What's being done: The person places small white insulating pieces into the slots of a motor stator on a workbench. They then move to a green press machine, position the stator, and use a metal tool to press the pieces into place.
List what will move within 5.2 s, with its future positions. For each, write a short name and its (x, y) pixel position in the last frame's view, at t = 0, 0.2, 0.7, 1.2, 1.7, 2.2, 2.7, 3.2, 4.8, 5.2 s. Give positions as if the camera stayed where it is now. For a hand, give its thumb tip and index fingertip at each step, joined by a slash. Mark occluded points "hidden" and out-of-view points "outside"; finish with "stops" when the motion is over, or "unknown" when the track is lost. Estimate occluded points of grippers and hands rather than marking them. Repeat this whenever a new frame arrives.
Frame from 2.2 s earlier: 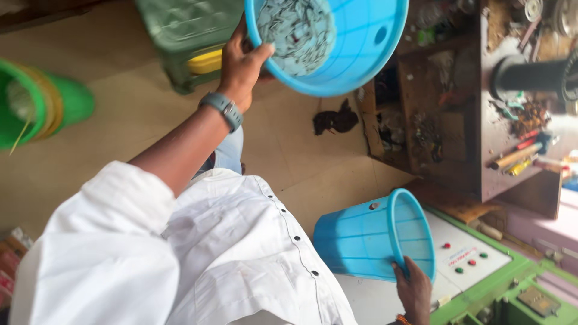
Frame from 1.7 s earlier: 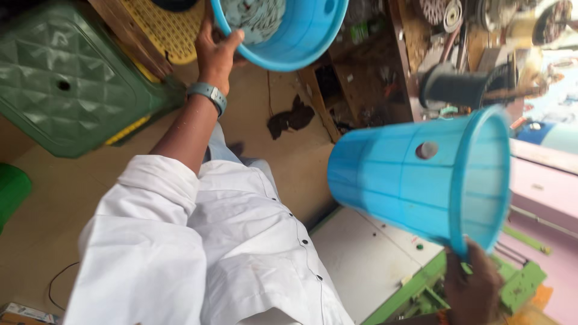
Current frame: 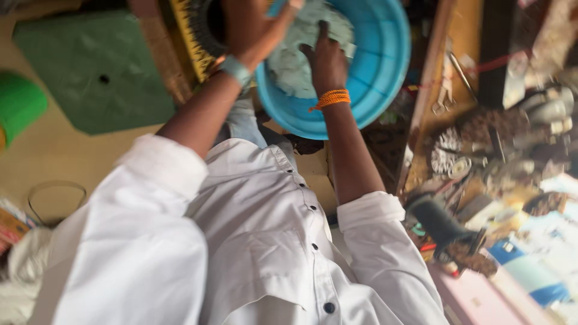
handful of white insulating pieces: hidden hidden (434, 309) (417, 266) stops
slotted motor stator with shaft: (474, 259) (474, 259) (474, 259) (474, 259) (474, 259) (474, 259) (474, 259) (474, 259) (474, 244) (470, 239)
right hand: (301, 50)/(320, 27) (314, 39)/(341, 24) (392, 235)/(383, 230) (400, 223)/(401, 222) (391, 231)/(392, 230) (403, 241)/(404, 237) (427, 282)/(424, 277) (435, 283)/(434, 277) outside/(454, 318) (390, 213)/(397, 211)

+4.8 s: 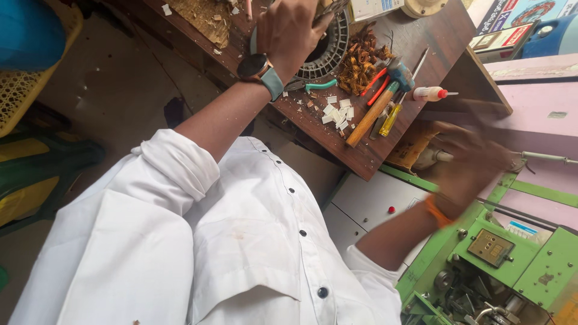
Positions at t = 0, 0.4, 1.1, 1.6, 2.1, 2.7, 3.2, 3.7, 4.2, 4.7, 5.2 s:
slotted motor stator with shaft: (327, 9) (324, 13) (321, 7) (315, 18) stops
small white insulating piece: hidden hidden hidden hidden hidden hidden hidden hidden (391, 47) (368, 72) (407, 36)
left hand: (331, 13)/(314, 5) (336, 17)/(320, 0) (339, 21)/outside (352, 122)/(366, 105) (351, 101)/(336, 99) (286, 3)/(312, 39) outside/(314, 36) outside/(334, 23) (384, 38)/(407, 25) (351, 77)/(355, 64) (365, 91)/(370, 63)
right hand: (486, 164)/(485, 142) (321, 107)/(325, 98) (313, 134)/(312, 128) (358, 109)/(355, 99) (348, 100)/(349, 96) outside outside outside (403, 34)/(385, 26) (371, 73)/(378, 60) (424, 45)/(415, 31)

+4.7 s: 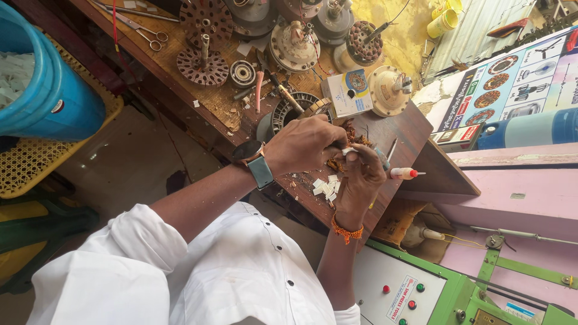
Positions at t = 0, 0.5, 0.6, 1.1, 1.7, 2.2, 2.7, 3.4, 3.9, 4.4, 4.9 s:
small white insulating piece: (349, 152) (376, 129) (374, 131) (360, 149) hidden hidden hidden hidden hidden hidden hidden
small white insulating piece: hidden hidden hidden hidden hidden hidden hidden hidden hidden (326, 184) (322, 195)
left hand: (336, 155)/(338, 145) (347, 165)/(349, 144) (349, 163)/(344, 151) (350, 164)/(374, 137) (341, 171)/(330, 163) (321, 165)/(315, 166) (301, 124)/(308, 100) (316, 115)/(310, 107) (316, 117)/(297, 110) unknown
right hand: (351, 153)/(356, 144) (390, 135)/(382, 125) (437, 91)/(429, 82) (371, 143)/(369, 138) (339, 169)/(341, 161) (323, 170)/(323, 165) (318, 114)/(319, 115) (334, 175)/(332, 171) (336, 204)/(335, 201) (319, 181)/(321, 178) (331, 196)/(331, 189)

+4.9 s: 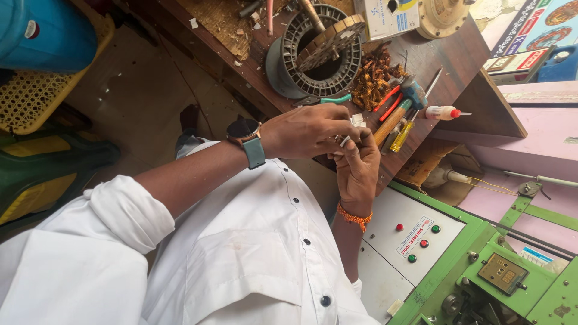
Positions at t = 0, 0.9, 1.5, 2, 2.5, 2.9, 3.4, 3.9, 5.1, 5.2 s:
slotted motor stator with shaft: (330, 42) (330, 42) (337, 30) (341, 33) (336, 29) (328, 40) (328, 40) (328, 40) (335, 36) (336, 37)
small white insulating piece: (344, 141) (353, 92) hidden hidden hidden hidden hidden hidden hidden hidden
small white insulating piece: hidden hidden hidden hidden hidden hidden hidden (388, 109) (337, 57) hidden
left hand: (347, 151)/(360, 133) (346, 85)/(341, 73) (324, 46)/(331, 22) (339, 36)/(328, 26) (346, 39)/(335, 14) (359, 84)/(366, 70) (357, 145)/(371, 131) (383, 117)/(373, 109) (322, 55)/(336, 16) (324, 55)/(335, 19)
right hand: (355, 142)/(355, 132) (359, 97)/(359, 96) (352, 50)/(352, 45) (356, 129)/(358, 129) (362, 116)/(364, 110) (368, 121)/(372, 113) (364, 135)/(363, 127) (378, 131)/(385, 114) (340, 61)/(342, 63) (338, 52)/(340, 51)

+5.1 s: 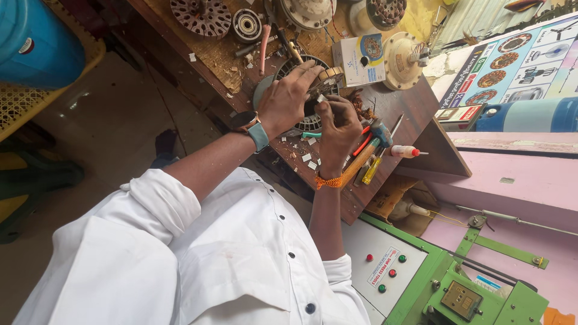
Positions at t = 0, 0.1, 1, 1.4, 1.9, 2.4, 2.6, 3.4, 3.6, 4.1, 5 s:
slotted motor stator with shaft: (321, 81) (321, 82) (324, 75) (317, 81) (315, 82) (310, 92) (310, 92) (314, 92) (318, 85) (322, 77) (313, 90)
small white insulating piece: hidden hidden hidden hidden hidden (341, 161) (338, 151) (321, 105) (321, 91) hidden hidden
left hand: (307, 95)/(320, 65) (309, 95)/(320, 67) (326, 85)/(324, 65) (325, 85)/(319, 71) (326, 90)/(320, 67) (343, 175)/(357, 162) (349, 177)/(355, 157) (307, 117)/(309, 84) (303, 104)/(318, 67) (329, 88)/(328, 62) (314, 139)/(313, 136)
right hand: (323, 102)/(324, 103) (321, 94)/(322, 93) (313, 166)/(314, 158) (304, 160)/(307, 153) (337, 157)/(340, 155) (345, 160)/(343, 152) (345, 163)/(350, 152) (323, 112)/(324, 111) (323, 92)/(325, 91) (339, 163)/(336, 163) (304, 177)/(309, 175)

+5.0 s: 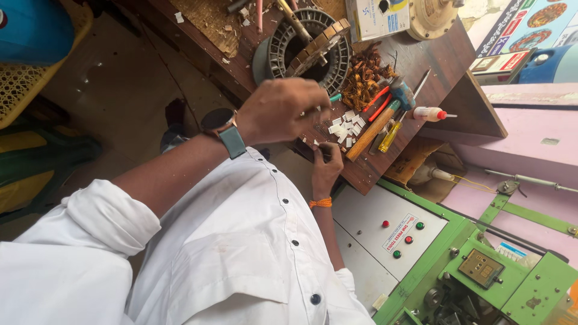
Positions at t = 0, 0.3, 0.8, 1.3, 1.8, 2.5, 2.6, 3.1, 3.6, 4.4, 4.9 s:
slotted motor stator with shaft: (318, 49) (318, 49) (318, 49) (318, 49) (326, 36) (338, 33) (334, 35) (330, 37) (319, 51) (319, 51) (323, 46)
small white insulating piece: (316, 143) (320, 147) (336, 155) (339, 128) hidden hidden hidden hidden hidden hidden hidden
small white insulating piece: hidden hidden hidden hidden hidden hidden (340, 135) (342, 124) (329, 135) (329, 93) (328, 60)
left hand: (320, 108)/(319, 105) (314, 158)/(332, 139) (335, 163)/(342, 146) (343, 127)/(329, 128) (310, 64)/(321, 25) (342, 36)/(344, 18) (338, 43)/(340, 18) (336, 46)/(333, 24) (323, 144)/(342, 132) (340, 135)/(327, 130) (306, 75)/(313, 24)
right hand: (316, 146)/(320, 143) (327, 146)/(326, 134) (345, 147)/(351, 144) (345, 132)/(344, 129) (333, 43)/(333, 45) (343, 132)/(346, 128) (336, 132)/(341, 126) (335, 122)/(341, 115) (334, 133)/(333, 123) (341, 137)/(340, 132) (333, 68)/(334, 65)

